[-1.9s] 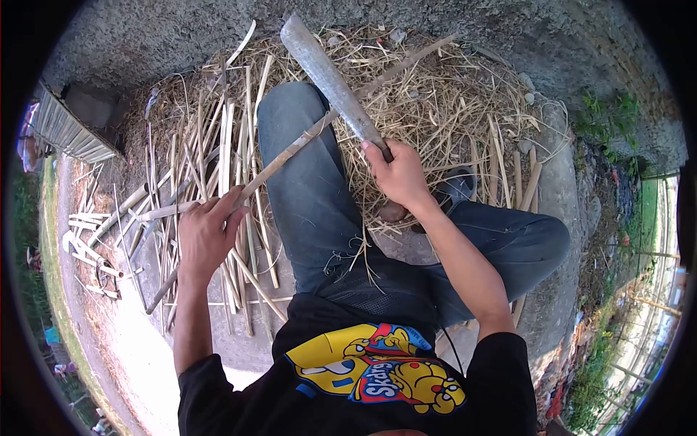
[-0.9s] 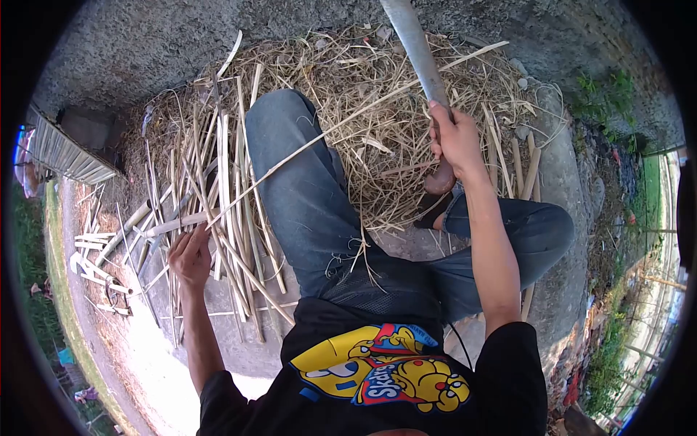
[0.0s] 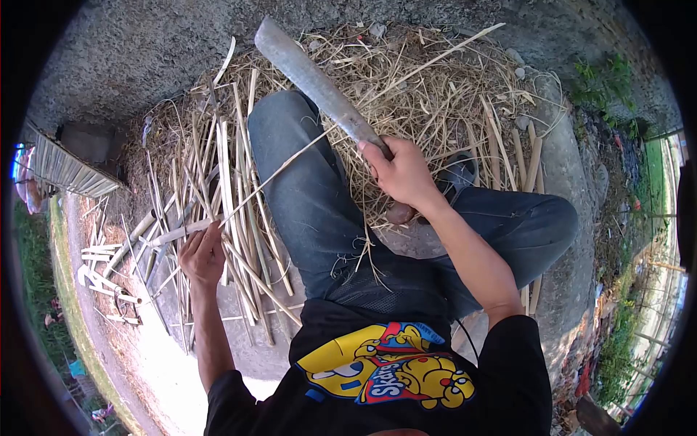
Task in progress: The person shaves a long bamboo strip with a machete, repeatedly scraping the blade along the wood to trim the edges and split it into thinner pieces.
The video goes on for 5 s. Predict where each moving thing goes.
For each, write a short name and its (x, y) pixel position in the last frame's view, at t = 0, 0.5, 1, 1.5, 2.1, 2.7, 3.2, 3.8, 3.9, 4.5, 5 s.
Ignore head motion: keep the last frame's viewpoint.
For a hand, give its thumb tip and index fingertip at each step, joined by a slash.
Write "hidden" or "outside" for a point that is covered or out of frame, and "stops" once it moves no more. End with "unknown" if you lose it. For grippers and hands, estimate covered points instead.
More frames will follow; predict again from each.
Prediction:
machete with wooden handle: (335, 106) (337, 118) (301, 144) (353, 102) (418, 57) (419, 57) (418, 65) (623, 218) (597, 222) (522, 243) (623, 143)
thin bamboo strip: (327, 132) (324, 129) (341, 153) (331, 123) (330, 122) (333, 113) (332, 111) (236, 222) hidden hidden hidden
long wide bamboo strip: hidden hidden hidden hidden hidden hidden hidden (515, 256) (515, 256) (504, 242) (576, 84)
left hand: (212, 228)/(214, 216) (238, 210)/(240, 199) (265, 199)/(271, 188) (248, 192)/(254, 175) (258, 187)/(263, 169) (290, 170)/(288, 163) (286, 172)/(286, 163) (248, 246)/(234, 240) (267, 258)/(254, 250) (251, 195)/(241, 188) outside
right hand: (368, 138)/(379, 157) (356, 149)/(367, 169) (339, 166)/(354, 187) (373, 136)/(378, 160) (416, 100)/(415, 128) (420, 103)/(417, 128) (422, 109)/(419, 135) (598, 217)/(596, 226) (575, 228)/(575, 235) (507, 252)/(510, 255) (586, 166)/(596, 166)

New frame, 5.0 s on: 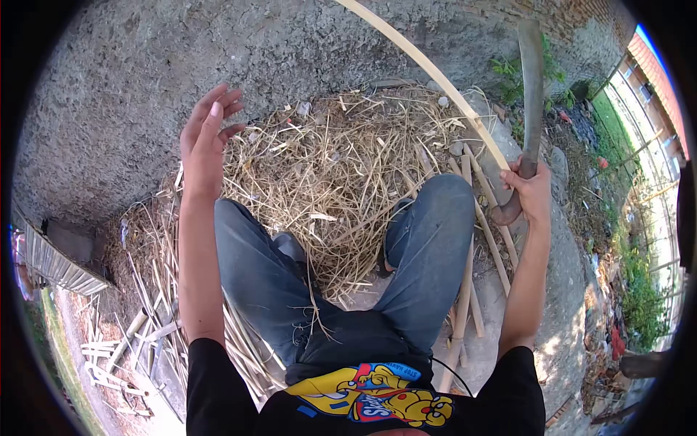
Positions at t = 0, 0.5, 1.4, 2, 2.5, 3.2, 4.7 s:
machete with wooden handle: (533, 125) (351, 73) (341, 180) (302, 220) (347, 118) (326, 173) (314, 141)
long wide bamboo strip: (457, 100) (217, 108) (183, 164) (196, 159) (162, 177) (175, 174) (202, 166)
frayed bamboo shaving: (314, 305) (314, 305) (314, 305) (296, 300) (349, 194) hidden hidden
left hand: (209, 100)/(220, 86) (101, 88)/(113, 81) (87, 149)/(116, 148) (140, 136)/(161, 139) (92, 198)/(104, 193) (87, 169)/(106, 161) (149, 138)/(167, 145)
right hand: (500, 170)/(513, 163) (356, 116)/(369, 110) (342, 202)/(347, 210) (288, 255)/(294, 253) (346, 156)/(349, 146) (330, 191)/(340, 200) (314, 171)/(314, 182)

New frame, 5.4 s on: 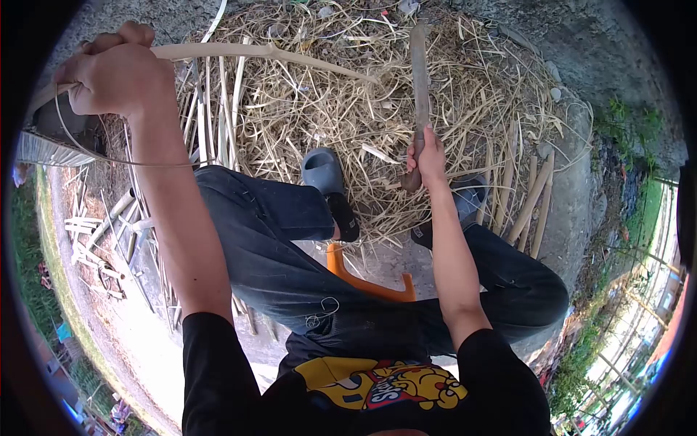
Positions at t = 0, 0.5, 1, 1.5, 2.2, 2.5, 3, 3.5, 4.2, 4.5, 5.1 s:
machete with wooden handle: (421, 104) (415, 115) (412, 119) (402, 116) (425, 52) (381, 106) (410, 48) (432, 73) (427, 74) (423, 76) (385, 116)
long wide bamboo strip: (212, 50) (212, 39) (238, 15) (254, 6) outside outside (285, 12) (269, 14) (270, 4) stops
right hand: (430, 121)/(414, 139) (423, 131)/(408, 149) (420, 134)/(407, 153) (410, 134)/(399, 153) (407, 96)/(398, 106) (389, 124)/(393, 135) (408, 87)/(389, 100) (423, 116)/(402, 126) (419, 119)/(401, 132) (417, 120)/(400, 132) (390, 133)/(396, 139)

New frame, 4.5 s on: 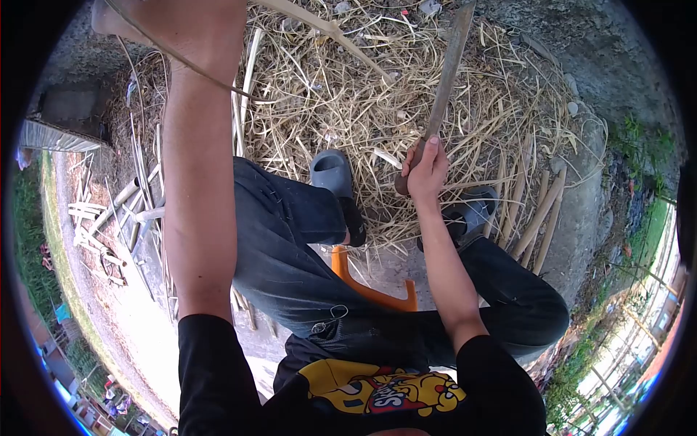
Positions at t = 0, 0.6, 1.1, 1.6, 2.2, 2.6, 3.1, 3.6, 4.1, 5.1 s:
machete with wooden handle: (445, 87) (400, 121) (424, 96) (441, 77) (428, 118) (426, 88) (397, 123) (419, 103) (421, 91) (432, 73)
long wide bamboo strip: (283, 7) (288, 2) (287, 0) (291, 3) (248, 12) (262, 3) (266, 13) (255, 10) (264, 7) (267, 12)
right hand: (435, 134)/(417, 145) (404, 139)/(409, 145) (428, 119)/(414, 136) (419, 133)/(415, 138) (431, 140)/(415, 155) (428, 124)/(420, 134) (404, 136)/(398, 148) (425, 125)/(413, 142) (423, 128)/(418, 138) (428, 117)/(415, 131)

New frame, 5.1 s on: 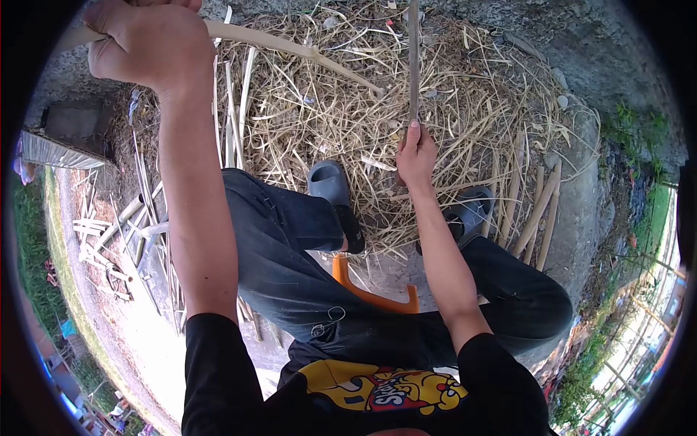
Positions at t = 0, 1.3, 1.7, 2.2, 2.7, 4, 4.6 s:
machete with wooden handle: (414, 78) (393, 129) (402, 109) (404, 114) (401, 99) (303, 201) (501, 300)
long wide bamboo strip: (251, 36) (239, 52) (229, 48) (234, 46) (244, 41) (194, 265) (177, 237)
right hand: (413, 120)/(402, 135) (403, 142)/(399, 156) (411, 127)/(402, 145) (400, 146)/(408, 150) (392, 142)/(402, 142) (348, 275)/(365, 253) (469, 354)/(440, 340)

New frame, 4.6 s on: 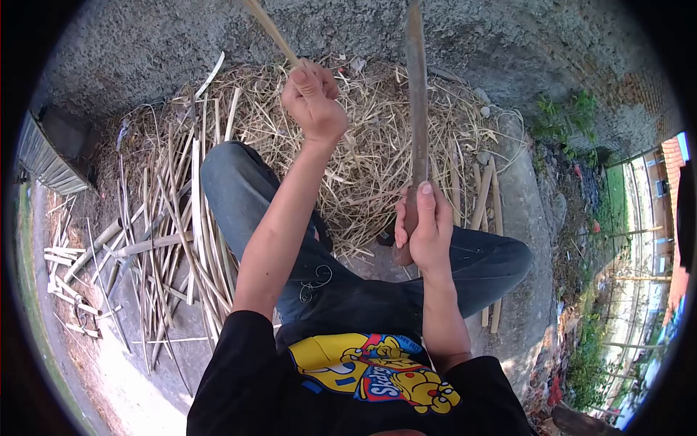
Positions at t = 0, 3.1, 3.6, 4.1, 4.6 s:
machete with wooden handle: (419, 125) hidden hidden (371, 155) (416, 143)
long wide bamboo strip: (289, 54) hidden hidden (381, 68) (300, 79)

